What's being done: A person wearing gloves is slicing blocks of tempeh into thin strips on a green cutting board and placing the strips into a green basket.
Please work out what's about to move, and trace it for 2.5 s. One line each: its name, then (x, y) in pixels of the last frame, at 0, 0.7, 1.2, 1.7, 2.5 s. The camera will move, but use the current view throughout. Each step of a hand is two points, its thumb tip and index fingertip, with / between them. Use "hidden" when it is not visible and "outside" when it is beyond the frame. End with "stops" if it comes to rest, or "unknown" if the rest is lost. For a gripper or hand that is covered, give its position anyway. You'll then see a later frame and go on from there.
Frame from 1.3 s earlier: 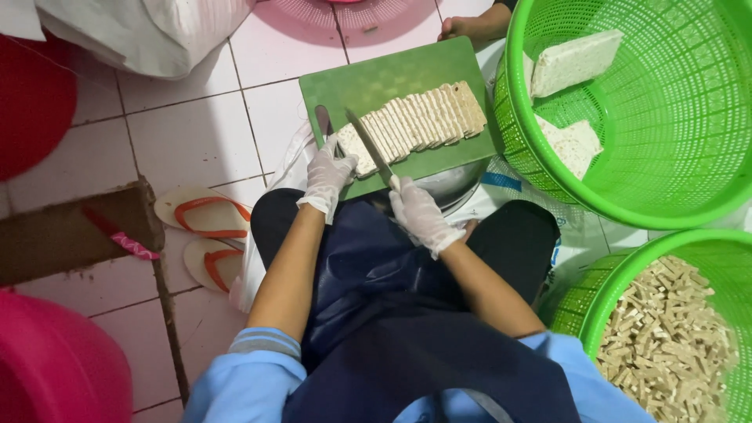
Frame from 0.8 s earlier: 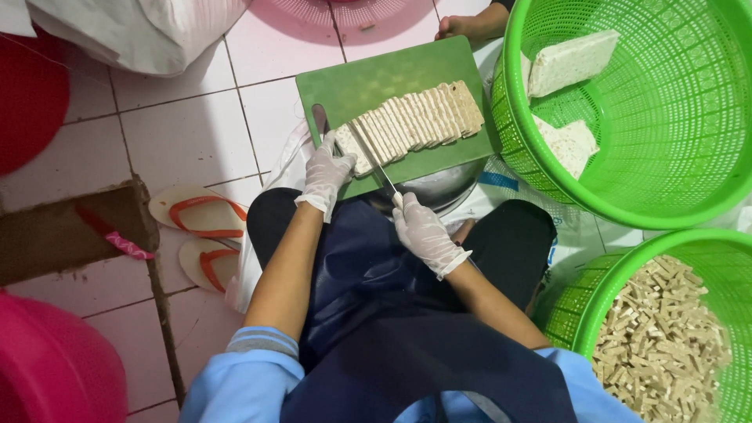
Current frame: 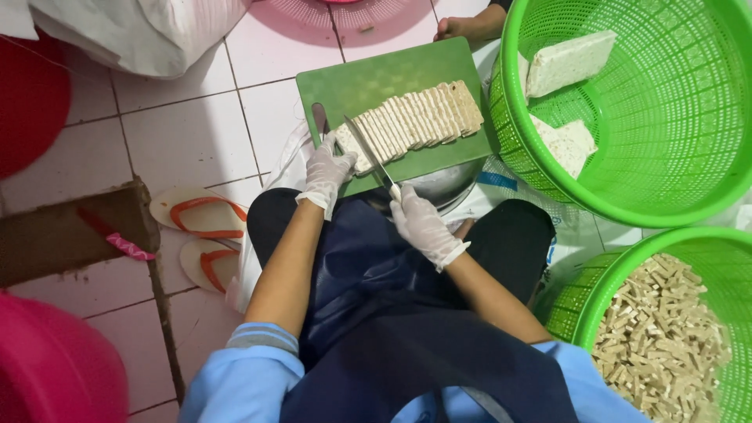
kitchen knife with white handle: (372, 157) (358, 152) (371, 161) (372, 165) (358, 156)
left hand: (358, 155)/(338, 132) (355, 152)/(338, 127) (353, 153)/(334, 131) (356, 152)/(339, 128) (343, 152)/(338, 128)
right hand: (391, 203)/(401, 203) (371, 186)/(379, 189) (392, 206)/(401, 205) (392, 210)/(401, 209) (379, 197)/(386, 197)

